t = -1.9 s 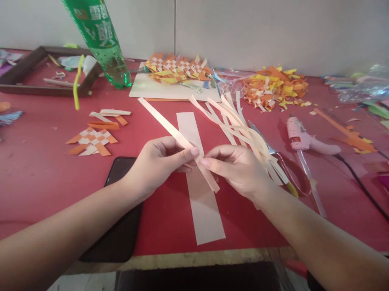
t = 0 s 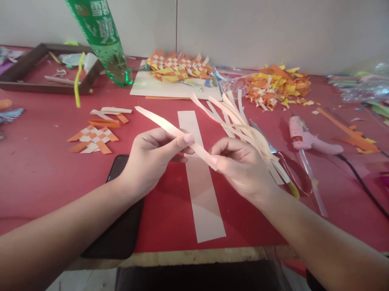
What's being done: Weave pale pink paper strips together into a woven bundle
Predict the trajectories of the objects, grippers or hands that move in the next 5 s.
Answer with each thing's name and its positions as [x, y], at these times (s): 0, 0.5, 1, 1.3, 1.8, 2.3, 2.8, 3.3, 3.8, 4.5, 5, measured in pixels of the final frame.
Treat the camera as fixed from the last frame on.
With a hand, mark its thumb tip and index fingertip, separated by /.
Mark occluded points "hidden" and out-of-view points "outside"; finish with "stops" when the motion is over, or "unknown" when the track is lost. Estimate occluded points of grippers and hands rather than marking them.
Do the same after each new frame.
pale pink paper strip: [177, 133] [190, 145] [189, 145] [175, 131] [187, 145] [194, 154] [236, 193] [246, 201] [235, 226] [236, 226] [235, 208]
left hand: [193, 134]/[190, 141] [206, 155]/[199, 157] [206, 157]/[199, 158] [192, 134]/[183, 142] [191, 135]/[185, 143] [204, 153]/[197, 154] [205, 154]/[202, 156] [196, 143]/[192, 145] [210, 172]/[202, 165] [209, 171]/[205, 166] [190, 134]/[184, 137]
right hand: [207, 158]/[214, 162] [210, 153]/[210, 161] [202, 162]/[208, 168] [209, 163]/[216, 170] [206, 169]/[214, 172] [203, 175]/[210, 177] [204, 161]/[209, 168] [211, 155]/[212, 159] [207, 160]/[210, 164] stops

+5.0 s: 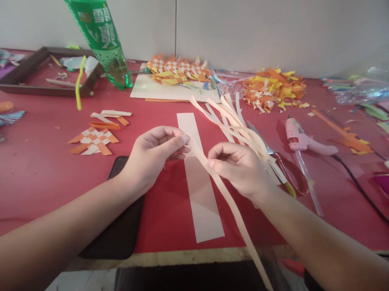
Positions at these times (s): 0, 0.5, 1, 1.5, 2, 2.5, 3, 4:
pale pink paper strip: [233, 208] [229, 201] [205, 160] [185, 143] [160, 129] [158, 125] [188, 162] [234, 189]
left hand: [189, 136]/[184, 139] [212, 164]/[202, 165] [199, 144]/[199, 151] [184, 131]/[183, 138] [151, 117]/[149, 124] [145, 117]/[144, 122] [193, 142]/[187, 150] [187, 139]/[189, 125]
right hand: [207, 161]/[210, 165] [203, 164]/[207, 168] [206, 163]/[211, 165] [205, 164]/[210, 168] [214, 162]/[220, 165] [216, 153]/[219, 157] [228, 144]/[229, 151] [216, 161]/[227, 172]

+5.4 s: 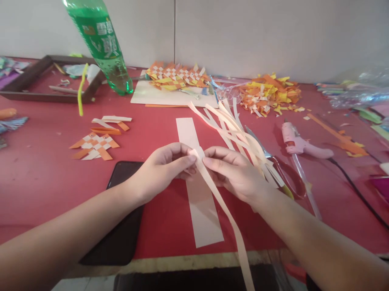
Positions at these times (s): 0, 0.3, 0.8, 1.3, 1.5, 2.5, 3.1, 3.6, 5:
pale pink paper strip: [226, 210] [220, 222] [206, 223] [208, 222] [209, 222] [217, 220] [218, 216] [218, 215] [205, 207]
left hand: [197, 155]/[196, 159] [204, 168]/[200, 175] [201, 167]/[199, 176] [201, 165]/[200, 173] [200, 164]/[199, 173] [201, 159]/[196, 169] [203, 162]/[196, 173] [200, 158]/[193, 169] [205, 167]/[201, 179]
right hand: [201, 157]/[203, 161] [201, 160]/[203, 166] [202, 165]/[205, 171] [203, 165]/[205, 168] [203, 165]/[207, 171] [205, 162]/[209, 168] [207, 163]/[209, 168] [208, 161]/[214, 168] [209, 157]/[206, 167]

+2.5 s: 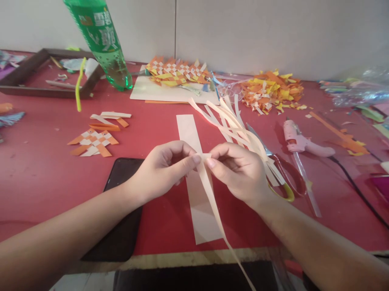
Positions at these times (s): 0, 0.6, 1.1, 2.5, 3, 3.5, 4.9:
pale pink paper strip: [218, 217] [218, 214] [218, 213] [206, 204] [208, 202] [207, 201] [209, 191]
left hand: [202, 156]/[196, 166] [204, 159]/[197, 170] [201, 155]/[193, 166] [206, 164]/[202, 176] [203, 160]/[199, 171] [202, 159]/[196, 170] [204, 154]/[196, 173]

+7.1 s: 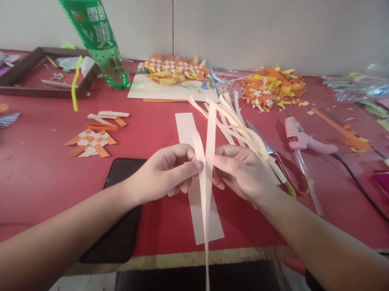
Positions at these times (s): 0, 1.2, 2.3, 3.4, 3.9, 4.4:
pale pink paper strip: [205, 186] [207, 186] [209, 186] [212, 182] [208, 181] [206, 179]
left hand: [206, 162]/[195, 174] [205, 163]/[198, 171] [206, 165]/[198, 178] [209, 167]/[206, 182] [208, 169]/[215, 176] [208, 169]/[209, 178]
right hand: [210, 156]/[212, 169] [203, 163]/[208, 174] [206, 162]/[216, 176] [206, 163]/[215, 176] [205, 166]/[216, 179] [205, 160]/[211, 174]

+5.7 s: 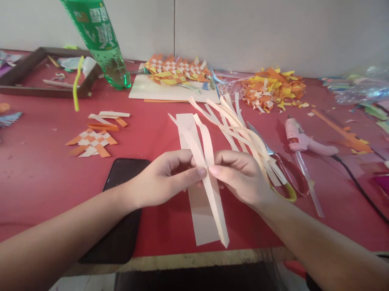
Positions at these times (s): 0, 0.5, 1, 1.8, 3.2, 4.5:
pale pink paper strip: [207, 172] [206, 170] [205, 165] [203, 161] [202, 160] [202, 154]
left hand: [213, 172]/[205, 181] [208, 164]/[204, 175] [206, 168]/[202, 179] [210, 170]/[203, 185] [203, 166]/[192, 184] [210, 164]/[204, 177]

